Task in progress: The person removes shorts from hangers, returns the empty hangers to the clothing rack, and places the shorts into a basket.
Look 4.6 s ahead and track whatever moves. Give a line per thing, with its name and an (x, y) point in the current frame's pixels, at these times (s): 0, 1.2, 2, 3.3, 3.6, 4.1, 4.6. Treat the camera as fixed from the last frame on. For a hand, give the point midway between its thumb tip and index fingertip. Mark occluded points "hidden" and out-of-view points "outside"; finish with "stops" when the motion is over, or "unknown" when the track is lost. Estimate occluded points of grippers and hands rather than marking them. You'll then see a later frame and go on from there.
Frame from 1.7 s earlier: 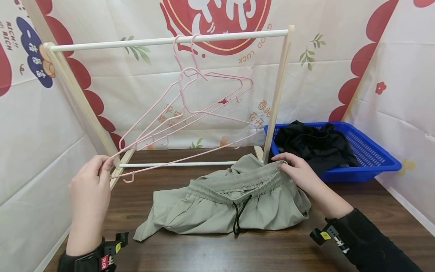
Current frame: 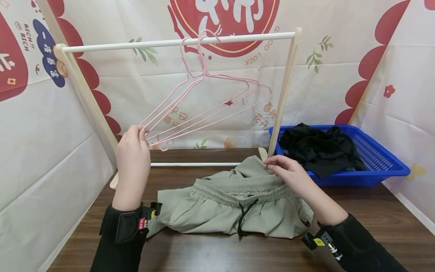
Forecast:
left hand: (151, 130) (164, 127) (159, 132) (197, 159) stops
right hand: (273, 164) (276, 164) (277, 164) (270, 205) (261, 204) (245, 200) (239, 198)

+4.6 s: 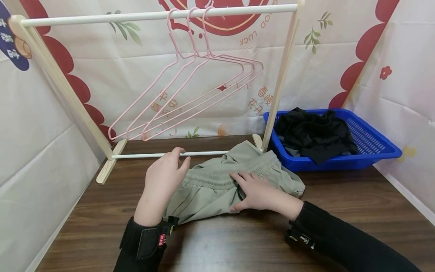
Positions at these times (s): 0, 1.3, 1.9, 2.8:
gray-green drawstring shorts: (230, 186) (228, 185) (228, 188) (240, 196)
right hand: (236, 189) (242, 178) (247, 171) (256, 169)

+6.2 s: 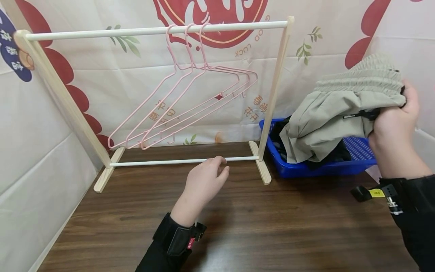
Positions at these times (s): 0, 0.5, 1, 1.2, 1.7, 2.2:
gray-green drawstring shorts: hidden hidden hidden (322, 116) (310, 125) (309, 129)

